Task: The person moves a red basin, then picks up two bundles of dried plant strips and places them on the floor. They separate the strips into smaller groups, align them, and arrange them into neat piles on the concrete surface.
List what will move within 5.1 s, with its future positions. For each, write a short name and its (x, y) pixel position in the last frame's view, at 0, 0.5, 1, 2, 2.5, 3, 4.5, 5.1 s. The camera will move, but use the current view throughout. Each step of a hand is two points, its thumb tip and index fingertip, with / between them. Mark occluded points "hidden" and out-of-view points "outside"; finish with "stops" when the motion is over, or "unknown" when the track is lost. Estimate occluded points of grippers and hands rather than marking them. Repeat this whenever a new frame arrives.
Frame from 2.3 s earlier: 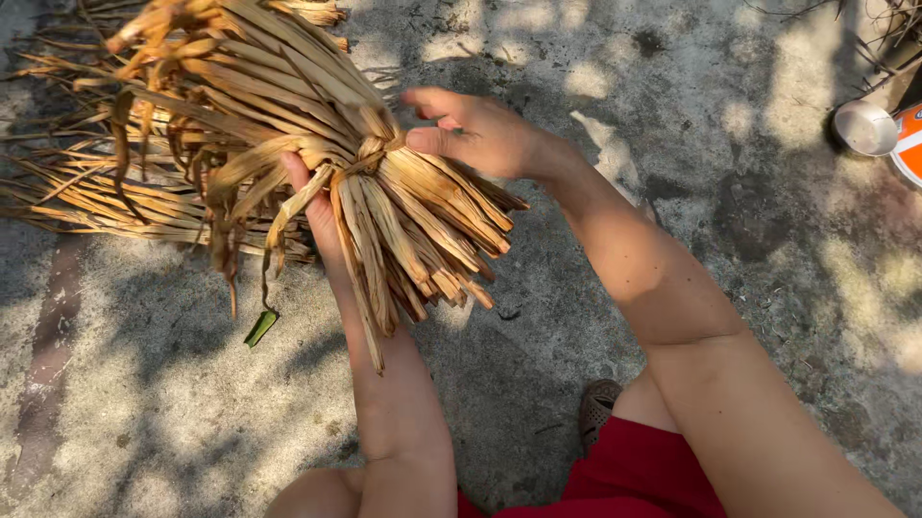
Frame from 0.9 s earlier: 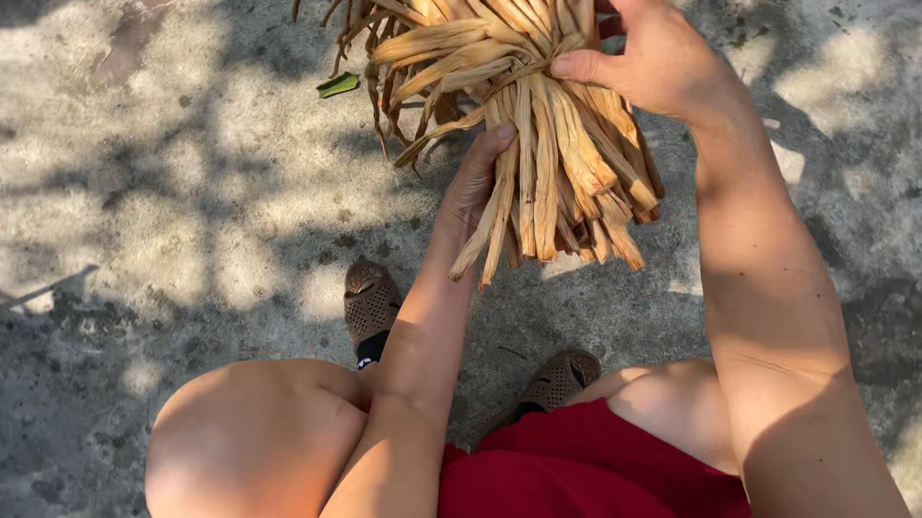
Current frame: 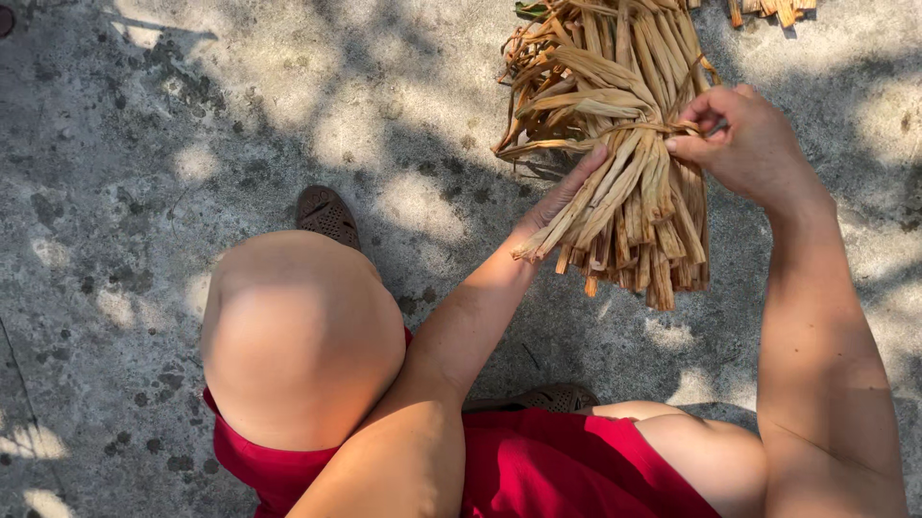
bundle of dried plant strips: (619, 137) (611, 119) (608, 77) outside (381, 21) (359, 21) outside outside
single dried tie strip: (660, 128) (664, 83) (652, 34) outside (439, 71) (419, 57) (475, 92) (475, 92)
left hand: (602, 143)/(642, 146) (595, 129)/(640, 131) (582, 85)/(631, 85) outside (399, 74)/(390, 76) (350, 39)/outside (351, 97)/(363, 154) (378, 65)/(402, 85)
right hand: (681, 142)/(697, 134) (686, 43)/(687, 38) (679, 34)/(682, 20) outside outside (397, 43)/(411, 35) (404, 55)/(454, 91) (379, 68)/(407, 88)

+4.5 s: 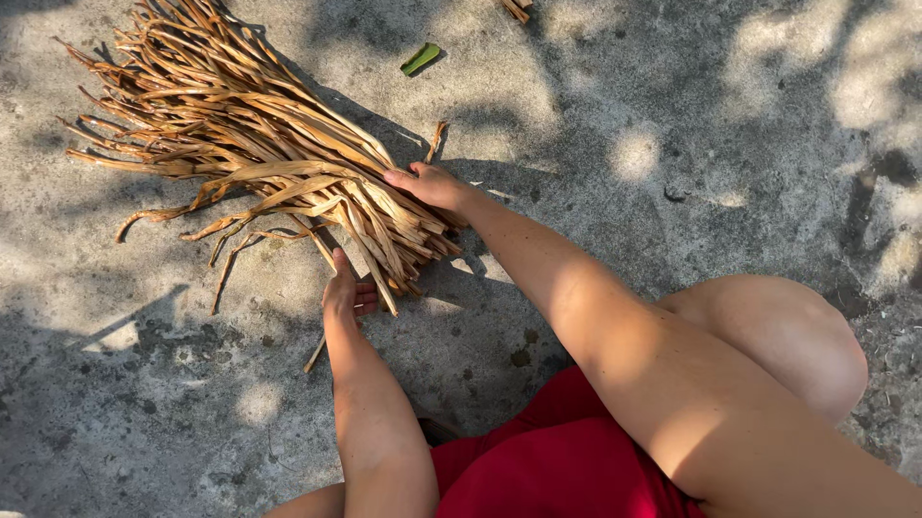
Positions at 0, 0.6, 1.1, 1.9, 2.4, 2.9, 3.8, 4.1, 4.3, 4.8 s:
bundle of dried plant strips: (281, 144) (274, 157) (251, 91) (266, 122) (272, 129) (282, 150) (236, 117) (261, 161) (255, 151) (249, 178)
left hand: (330, 235)/(367, 268) (343, 193)/(359, 190) (272, 141)/(278, 131) (310, 186)/(312, 183) (295, 199)/(292, 193) (260, 250)/(267, 261) (247, 164)/(246, 159) (285, 208)/(279, 208) (262, 195)/(255, 193) (263, 212)/(261, 228)
right hand: (362, 169)/(405, 160) (350, 195)/(366, 189) (306, 85)/(310, 44) outside (418, 4)/outside (386, 64)/(389, 16) (268, 99)/(284, 66) (341, 99)/(366, 65) (346, 75)/(359, 52) (304, 179)/(296, 132)

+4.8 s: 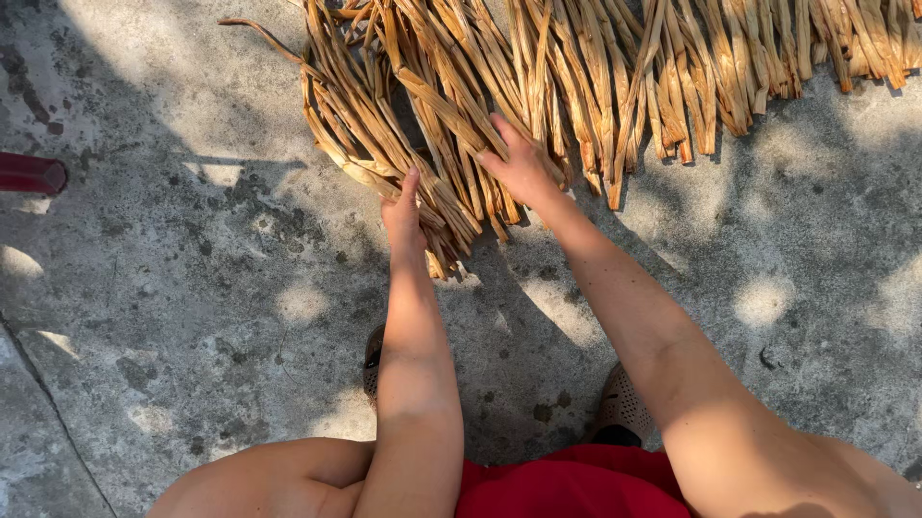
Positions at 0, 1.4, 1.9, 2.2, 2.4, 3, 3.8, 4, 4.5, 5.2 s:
bundle of dried plant strips: (425, 115) (386, 140) (314, 104) (267, 80) (235, 63) (312, 143) (289, 144) (266, 124) (289, 143) (290, 155)
left hand: (417, 153)/(396, 160) (443, 172)/(437, 164) unknown
right hand: (474, 148)/(492, 102) (440, 191)/(415, 166) (449, 172)/(452, 130) (450, 171)/(458, 134) (446, 175)/(452, 145) (386, 209)/(411, 176) (351, 219)/(370, 182) (332, 175)/(339, 143) (398, 189)/(409, 183) (431, 198)/(441, 167)

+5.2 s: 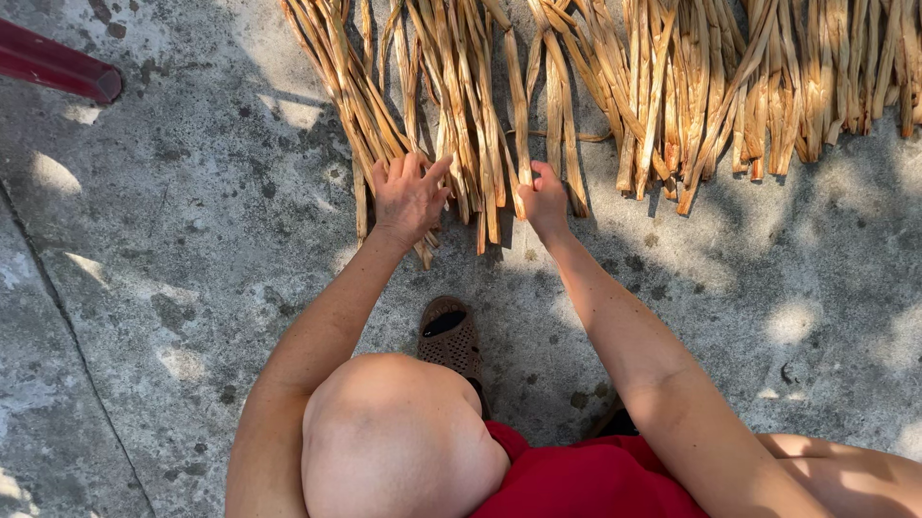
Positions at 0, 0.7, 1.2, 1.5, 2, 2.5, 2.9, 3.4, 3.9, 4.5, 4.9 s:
single dried tie strip: (555, 135) (551, 155) (536, 160) (559, 170) (710, 80) (519, 71) hidden hidden hidden hidden hidden
left hand: (452, 185)/(451, 153) (465, 228)/(474, 172) (483, 221)/(515, 167) (488, 250)/(504, 208) (560, 224)/(561, 176) (511, 140)/(511, 100) (445, 192)/(421, 187) (364, 180)/(333, 129) (424, 182)/(434, 151) (441, 210)/(446, 171) (439, 214)/(446, 173)
right hand: (510, 176)/(520, 146) (534, 162)/(535, 151) (539, 173)/(543, 170) (580, 184)/(576, 186) (713, 123)/(695, 95) (503, 61)/outside (461, 133)/(467, 87) (486, 163)/(462, 115) (473, 186)/(473, 149) (544, 164)/(545, 132) (570, 76)/(598, 9)

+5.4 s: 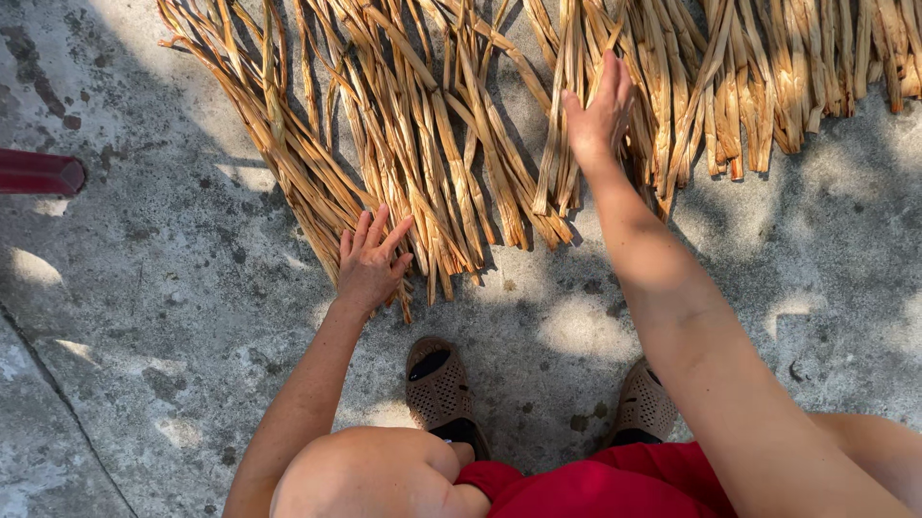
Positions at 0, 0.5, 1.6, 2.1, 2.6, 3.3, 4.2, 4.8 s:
bundle of dried plant strips: (367, 144) (367, 144) (367, 144) (367, 144) (374, 158) (387, 162) (382, 161) (370, 139)
left hand: (414, 255)/(415, 213) (414, 254)/(415, 213) (414, 256)/(413, 214) (416, 253)/(416, 210) (458, 274)/(465, 224) (349, 220)/(326, 183) (400, 225)/(364, 191) (415, 262)/(409, 218)
right hand: (549, 83)/(602, 27) (585, 86)/(600, 57) (649, 94)/(688, 40) (559, 149)/(569, 102) (519, 215)/(511, 169) (456, 260)/(440, 220) (485, 272)/(490, 274) (477, 237)/(469, 197)

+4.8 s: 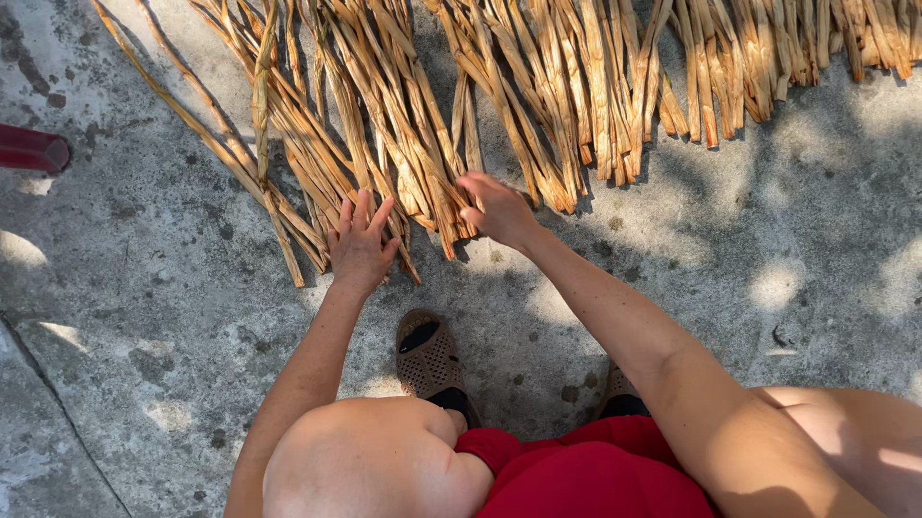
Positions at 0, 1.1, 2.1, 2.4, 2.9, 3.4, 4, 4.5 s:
bundle of dried plant strips: (353, 115) (352, 117) (352, 117) (352, 117) (352, 117) (352, 117) (350, 142) (360, 148)
left hand: (401, 240)/(394, 197) (402, 243)/(396, 199) (403, 242)/(398, 197) (401, 243)/(395, 196) (402, 243)/(396, 197) (403, 242)/(397, 196) (310, 204)/(251, 185) (320, 205)/(283, 196)
right hand: (461, 211)/(453, 173) (597, 131)/(582, 92) (593, 121)/(645, 75) (659, 103)/(667, 69) (609, 124)/(600, 83) (510, 178)/(524, 134) (506, 198)/(493, 199) (454, 241)/(442, 235)

